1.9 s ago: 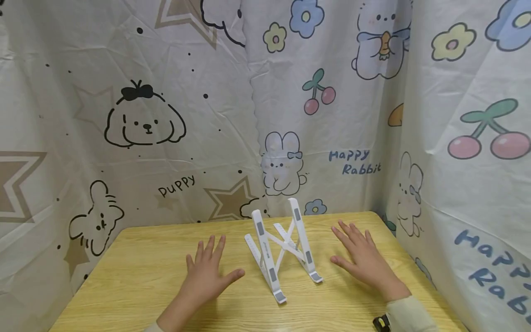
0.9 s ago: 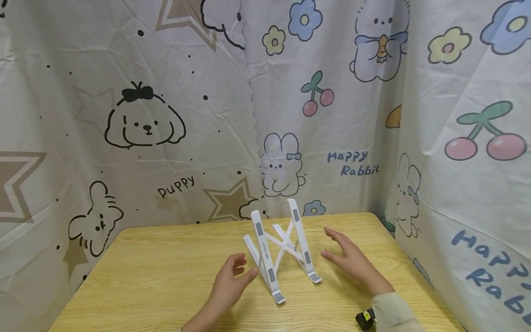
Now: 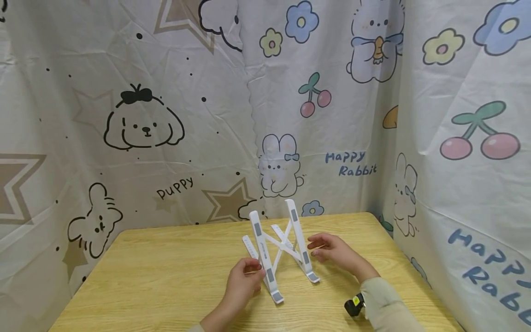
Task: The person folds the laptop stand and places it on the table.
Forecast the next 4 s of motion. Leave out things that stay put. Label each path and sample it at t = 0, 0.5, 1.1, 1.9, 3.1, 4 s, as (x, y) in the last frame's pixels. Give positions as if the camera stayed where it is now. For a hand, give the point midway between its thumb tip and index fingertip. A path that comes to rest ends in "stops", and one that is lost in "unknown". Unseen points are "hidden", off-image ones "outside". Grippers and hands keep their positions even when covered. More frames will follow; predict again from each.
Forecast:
left hand: (262, 263) (265, 263) (265, 262) (255, 256) (253, 257) (257, 255)
right hand: (309, 242) (305, 244) (303, 246) (297, 253) (295, 256) (290, 256)

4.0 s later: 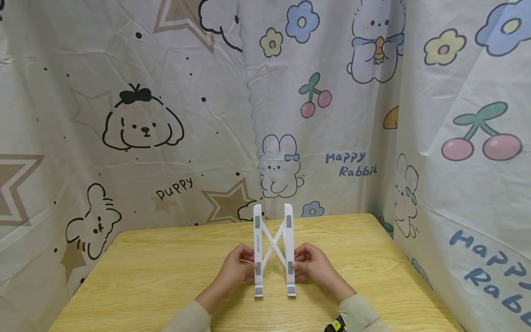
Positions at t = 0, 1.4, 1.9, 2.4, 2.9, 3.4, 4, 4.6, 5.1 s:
white folding laptop stand: (274, 250) (275, 251) (277, 251) (277, 251) (277, 250) (277, 251) (282, 251) (285, 251) (289, 250)
left hand: (257, 256) (267, 255) (270, 257) (272, 263) (273, 277) (272, 276) (272, 272) (274, 274) (273, 270)
right hand: (291, 257) (283, 257) (282, 258) (290, 234) (285, 208) (278, 208) (287, 210) (289, 209) (296, 211)

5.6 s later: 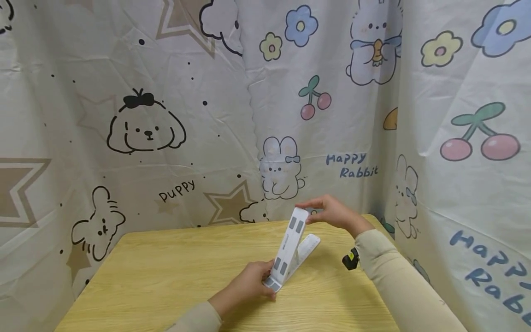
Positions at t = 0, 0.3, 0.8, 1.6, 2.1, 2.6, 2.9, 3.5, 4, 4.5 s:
left hand: (277, 275) (274, 274) (267, 267) (259, 261) (256, 259) (253, 253) (255, 252) (269, 241) (273, 238) (277, 240)
right hand: (299, 213) (300, 214) (302, 217) (297, 217) (297, 218) (295, 219) (297, 219) (312, 236) (319, 254) (321, 260)

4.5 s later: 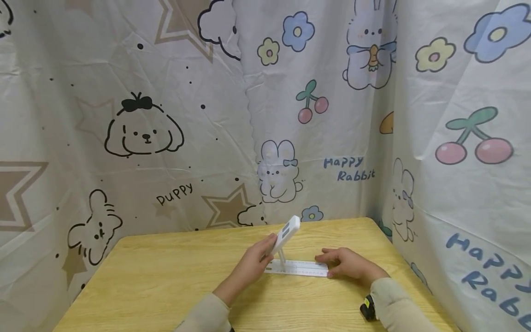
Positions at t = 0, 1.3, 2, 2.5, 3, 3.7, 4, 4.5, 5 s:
white folding laptop stand: (282, 253) (281, 257) (281, 261) (280, 261) (278, 265) (273, 268) (272, 268) stops
left hand: (275, 243) (270, 246) (272, 243) (274, 240) (272, 240) (266, 241) (264, 241) stops
right hand: (319, 263) (318, 274) (313, 277) (310, 281) (302, 288) (286, 290) unknown

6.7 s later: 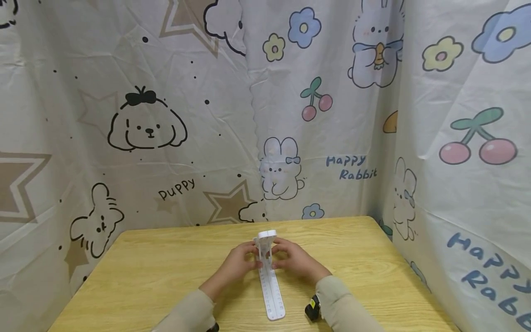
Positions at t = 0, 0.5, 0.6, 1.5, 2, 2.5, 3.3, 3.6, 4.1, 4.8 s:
left hand: (262, 258) (261, 256) (261, 256) (261, 255) (260, 254) (261, 248) (260, 249) (259, 248) (259, 242) (260, 244)
right hand: (271, 258) (273, 258) (272, 258) (272, 256) (271, 255) (269, 252) (268, 251) (269, 250) (270, 242) (269, 243)

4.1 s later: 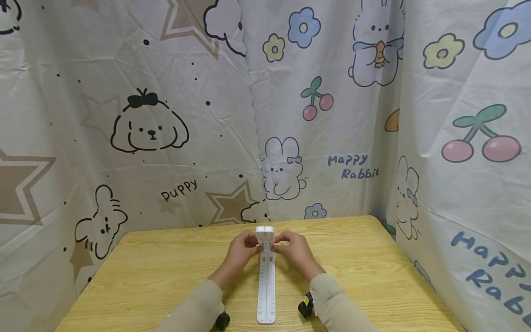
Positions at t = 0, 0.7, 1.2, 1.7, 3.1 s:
white folding laptop stand: (266, 267) (267, 269) (267, 272) (266, 275) (266, 279)
left hand: (261, 242) (262, 244) (263, 248) (262, 252) (261, 263)
right hand: (272, 242) (271, 244) (272, 247) (270, 253) (272, 262)

